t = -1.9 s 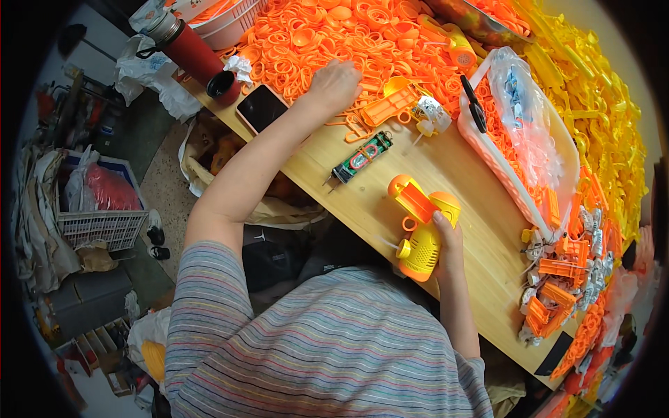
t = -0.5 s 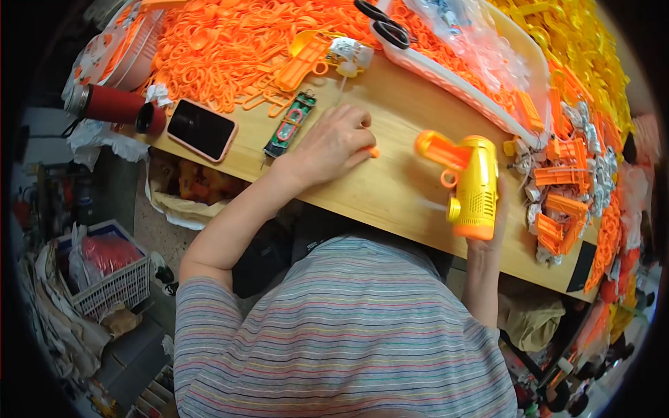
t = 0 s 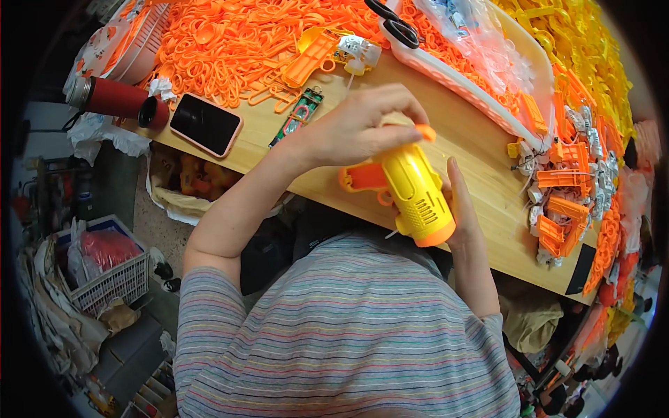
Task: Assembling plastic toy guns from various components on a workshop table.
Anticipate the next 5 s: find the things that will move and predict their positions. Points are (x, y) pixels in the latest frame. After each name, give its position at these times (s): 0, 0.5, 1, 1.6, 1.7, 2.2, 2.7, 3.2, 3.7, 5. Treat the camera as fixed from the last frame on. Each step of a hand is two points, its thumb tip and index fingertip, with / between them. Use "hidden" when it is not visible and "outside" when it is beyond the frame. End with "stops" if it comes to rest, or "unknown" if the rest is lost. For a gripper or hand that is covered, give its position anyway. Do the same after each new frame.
yellow and orange toy gun: (410, 190) (400, 187) (404, 177) (421, 164) (424, 163) (455, 146) (443, 152) (443, 148) (444, 145) (376, 149)
small orange sight piece: (424, 133) hidden hidden (443, 161) (446, 161) (479, 158) hidden hidden hidden hidden
orange ring cap: hidden hidden hidden hidden hidden (341, 92) (397, 161) (402, 158) (398, 160) hidden
left hand: (416, 133)/(419, 123) (410, 153)/(414, 154) (395, 120)/(403, 113) (274, 15)/(271, 14) (273, 17)/(269, 16) (339, 95)/(344, 81) (398, 152)/(406, 129) (429, 209)/(407, 149) (424, 206)/(399, 149) (273, 41)/(269, 41)
right hand: (455, 156)/(397, 162) (422, 144)/(380, 154) (414, 148)/(388, 146) (450, 155)/(407, 144) (452, 155)/(409, 142) (490, 145)/(451, 117) (459, 149)/(434, 128) (455, 145)/(434, 127) (442, 149)/(442, 130) (389, 158)/(374, 120)

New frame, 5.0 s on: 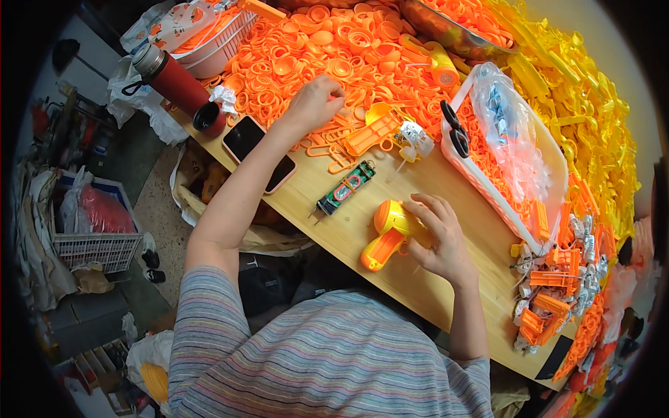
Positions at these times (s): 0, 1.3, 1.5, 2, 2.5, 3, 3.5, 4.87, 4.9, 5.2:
yellow and orange toy gun: (400, 227) (406, 228) (406, 228) (406, 228) (406, 228) (406, 228) (406, 228) (412, 230) (412, 231) (416, 239)
orange oval frame: hidden hidden (341, 114) (375, 148) (426, 214) (432, 225) (429, 224) (415, 229) (415, 230) (416, 242)
blue printed label plate: hidden hidden (500, 128) (490, 165) (435, 218) (432, 225) (429, 224) (416, 229) (416, 230) (416, 242)
left hand: (341, 100)/(337, 98) (317, 109)/(319, 108) (327, 119)/(331, 112) (357, 138)/(361, 125) (412, 205)/(421, 195) (414, 212)/(421, 203) (412, 214)/(419, 207) (405, 231)/(416, 221) (406, 232)/(416, 223) (407, 245)/(419, 235)
right hand: (414, 241)/(411, 207) (495, 140)/(501, 133) (496, 141)/(503, 138) (503, 178)/(502, 175) (455, 226)/(451, 214) (451, 233)/(445, 218) (450, 234)/(444, 218) (428, 234)/(433, 219) (427, 235)/(433, 221) (429, 239)/(437, 234)

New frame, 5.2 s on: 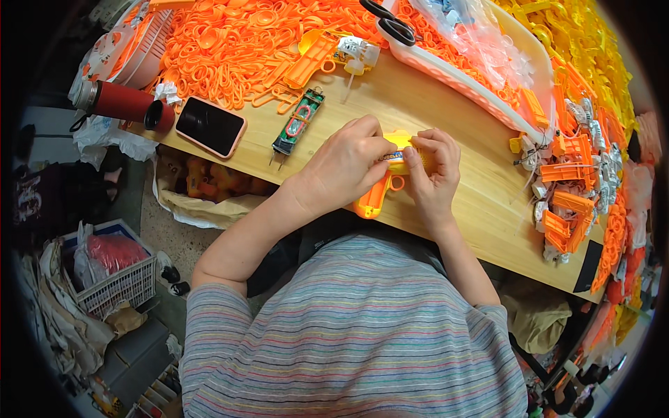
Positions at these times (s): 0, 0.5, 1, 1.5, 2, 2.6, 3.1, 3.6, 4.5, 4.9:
yellow and orange toy gun: (398, 157) (394, 165) (394, 163) (429, 157) (363, 137) (387, 141) stops
orange ring cap: hidden hidden hidden (476, 169) (362, 162) (355, 166) (355, 166) (355, 166) hidden hidden
orange oval frame: hidden hidden hidden hidden (295, 97) (268, 72) (249, 54) (340, 65) (413, 129) (412, 132)
blue printed label plate: hidden hidden hidden hidden hidden hidden hidden (446, 34) (413, 129) (412, 132)
left hand: (382, 162)/(392, 147) (381, 162)/(380, 140) (382, 166)/(381, 139) (387, 164)/(395, 144) (289, 103)/(288, 96) (244, 58)/(242, 55) (237, 59)/(240, 55) (316, 70)/(321, 57) (393, 126)/(398, 116) (390, 130)/(397, 120)
right hand: (409, 150)/(416, 142) (411, 159)/(421, 149) (413, 157)/(423, 147) (459, 169)/(439, 114) (363, 157)/(356, 109) (464, 24)/(463, 18) (441, 20)/(441, 13) (460, 34)/(460, 30) (435, 132)/(429, 122) (434, 137)/(426, 125)

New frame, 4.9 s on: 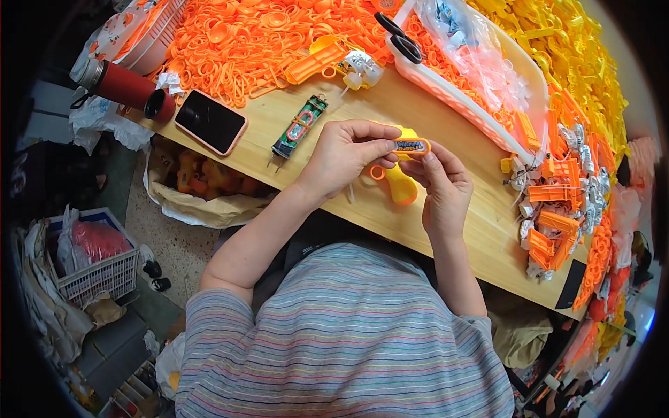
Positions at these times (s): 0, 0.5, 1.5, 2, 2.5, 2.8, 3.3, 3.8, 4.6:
yellow and orange toy gun: (397, 168) (397, 168) (398, 154) (390, 170) (390, 175) (388, 173) (246, 152) hidden hidden
orange ring cap: hidden hidden hidden (352, 188) (355, 190) (356, 189) (276, 185) hidden hidden
orange oval frame: (410, 146) (409, 148) (398, 145) (397, 166) (399, 168) (399, 166) hidden hidden hidden
blue printed label plate: (410, 146) (409, 148) (399, 145) (396, 166) (399, 168) (399, 166) hidden hidden hidden
left hand: (390, 142)/(397, 133) (392, 147)/(397, 137) (389, 153)/(395, 139) (383, 165)/(389, 147) (387, 172)/(394, 148) (385, 171)/(391, 142) (247, 183)/(218, 153) (211, 135)/(175, 128) (285, 78)/(290, 39)
right hand: (431, 153)/(423, 141) (435, 151)/(434, 139) (415, 150)/(415, 127) (408, 163)/(415, 151) (411, 165)/(419, 152) (412, 164)/(420, 150) (447, 163)/(436, 154) (420, 168)/(422, 167) (432, 164)/(429, 158)

